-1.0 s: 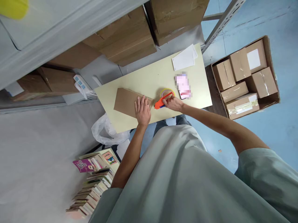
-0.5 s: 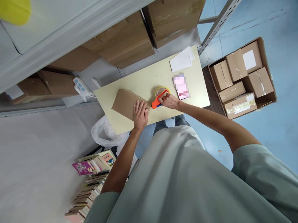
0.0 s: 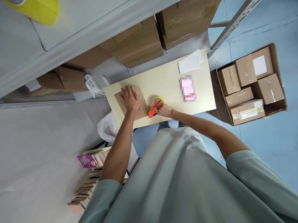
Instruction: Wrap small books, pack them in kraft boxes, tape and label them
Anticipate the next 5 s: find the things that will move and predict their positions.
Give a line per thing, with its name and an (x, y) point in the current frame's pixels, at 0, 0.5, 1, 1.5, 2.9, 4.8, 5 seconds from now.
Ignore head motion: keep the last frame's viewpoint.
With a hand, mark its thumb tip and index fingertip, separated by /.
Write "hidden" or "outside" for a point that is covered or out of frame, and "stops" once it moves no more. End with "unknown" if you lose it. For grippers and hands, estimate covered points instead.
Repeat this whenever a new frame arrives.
small kraft cardboard box: (132, 103) (135, 110) (137, 111) (134, 112) (137, 111) (149, 101) (149, 101)
orange and blue tape dispenser: (156, 107) (161, 101) (159, 91) (155, 91) outside stops
left hand: (135, 92)/(129, 86) (146, 105)/(144, 96) (152, 109)/(148, 98) (150, 109)/(149, 98) (129, 126)/(125, 121) unknown
right hand: (159, 109)/(155, 108) (165, 104)/(161, 102) (161, 93)/(160, 91) (153, 97)/(154, 96) (148, 88)/(147, 83) (163, 96)/(165, 94) (151, 100)/(169, 93)

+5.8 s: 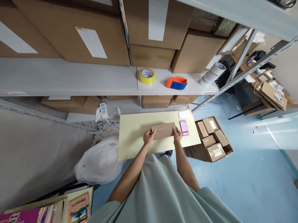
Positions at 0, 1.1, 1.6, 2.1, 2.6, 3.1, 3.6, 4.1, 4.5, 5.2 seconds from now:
white shipping label: (184, 115) (184, 115) (183, 114) (183, 113) (183, 114) (186, 110) (176, 114) (175, 114) (171, 113) (189, 119)
left hand: (155, 131)/(155, 132) (157, 128)/(155, 124) (181, 117)/(178, 113) (181, 118)/(178, 113) (180, 115)/(177, 114) (183, 108)/(180, 110) (172, 111)/(171, 113) (171, 111)/(170, 114) (167, 110)/(167, 113) (187, 116)/(182, 118)
right hand: (174, 127)/(175, 126) (185, 128)/(183, 128) (188, 116)/(187, 117) (188, 116)/(186, 116) (188, 114)/(187, 116) (185, 111)/(183, 112) (179, 111)/(181, 114) (178, 112)/(180, 114) (178, 112)/(180, 114) (195, 112)/(188, 116)

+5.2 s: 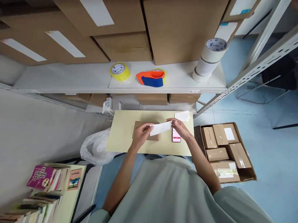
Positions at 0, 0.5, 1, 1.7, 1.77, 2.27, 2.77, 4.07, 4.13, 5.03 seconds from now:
white shipping label: (161, 128) (167, 128) (170, 129) (163, 129) (160, 128) (128, 137) (97, 145) (113, 142) (116, 141) (164, 136)
left hand: (154, 126)/(154, 126) (148, 135)/(150, 125) (153, 137)/(153, 140) (148, 142)/(146, 146) (147, 142)/(146, 145) (129, 147)/(132, 149) (90, 149)/(93, 150) (90, 121)/(92, 121) (98, 124)/(101, 124) (158, 135)/(158, 137)
right hand: (172, 120)/(167, 123) (180, 132)/(179, 135) (185, 133)/(184, 137) (178, 129)/(176, 133) (176, 127)/(172, 130) (126, 149)/(127, 145) (99, 144)/(103, 148) (113, 143)/(120, 147) (117, 143)/(123, 147) (172, 137)/(172, 139)

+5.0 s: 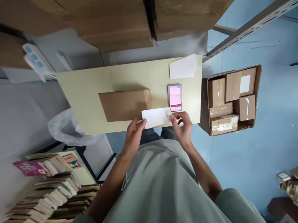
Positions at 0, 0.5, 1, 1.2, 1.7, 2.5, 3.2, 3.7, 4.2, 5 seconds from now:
small kraft cardboard box: (125, 105) (125, 105) (125, 105) (125, 105) (125, 105) (125, 105) (125, 105) (125, 105) (132, 112) (155, 135)
white shipping label: (156, 117) (158, 116) (130, 117) (122, 113) (120, 109) (123, 107) (127, 109) (127, 108) (128, 104) hidden
right hand: (170, 117)/(170, 118) (171, 112)/(171, 117) (147, 113)/(149, 118) (136, 111)/(140, 116) (132, 106)/(135, 112) (118, 119)/(117, 108) (120, 125)/(122, 108) (135, 121)/(135, 106) (151, 127)/(159, 107) (173, 138)/(172, 133)

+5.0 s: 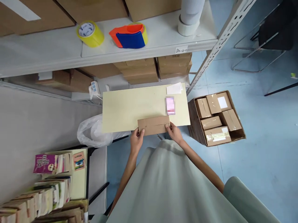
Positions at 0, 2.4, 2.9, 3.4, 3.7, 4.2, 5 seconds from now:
small kraft cardboard box: (154, 125) (222, 121) stops
left hand: (144, 129)/(143, 127) (213, 130)/(208, 128) (178, 135)/(176, 132) (135, 146)/(137, 142) (118, 145)/(123, 142) (56, 169)/(73, 162) outside/(44, 207)
right hand: (166, 125)/(166, 125) (228, 116)/(224, 115) (180, 108)/(181, 104) (168, 104)/(168, 101) (162, 104)/(160, 101) (74, 130)/(77, 127) (76, 169)/(84, 166)

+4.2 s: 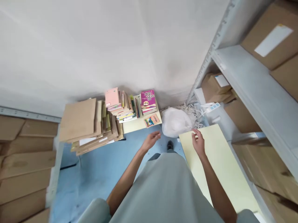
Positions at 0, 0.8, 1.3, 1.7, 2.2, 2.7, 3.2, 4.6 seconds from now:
small peach book with tree cover: (152, 121) (150, 122) (151, 122) (152, 127) (180, 140) (234, 181) (235, 171) (244, 181)
left hand: (162, 134)/(161, 133) (120, 116)/(125, 118) (123, 118)/(126, 122) (142, 122)/(143, 124) (173, 136)/(174, 137) (232, 185)/(224, 177) (230, 182)/(233, 179) (236, 192)/(240, 190)
right hand: (193, 133)/(192, 129) (147, 121)/(149, 126) (148, 122)/(148, 127) (152, 126)/(153, 131) (180, 145)/(181, 155) (248, 199)/(235, 199) (234, 177)/(234, 173) (248, 194)/(235, 182)

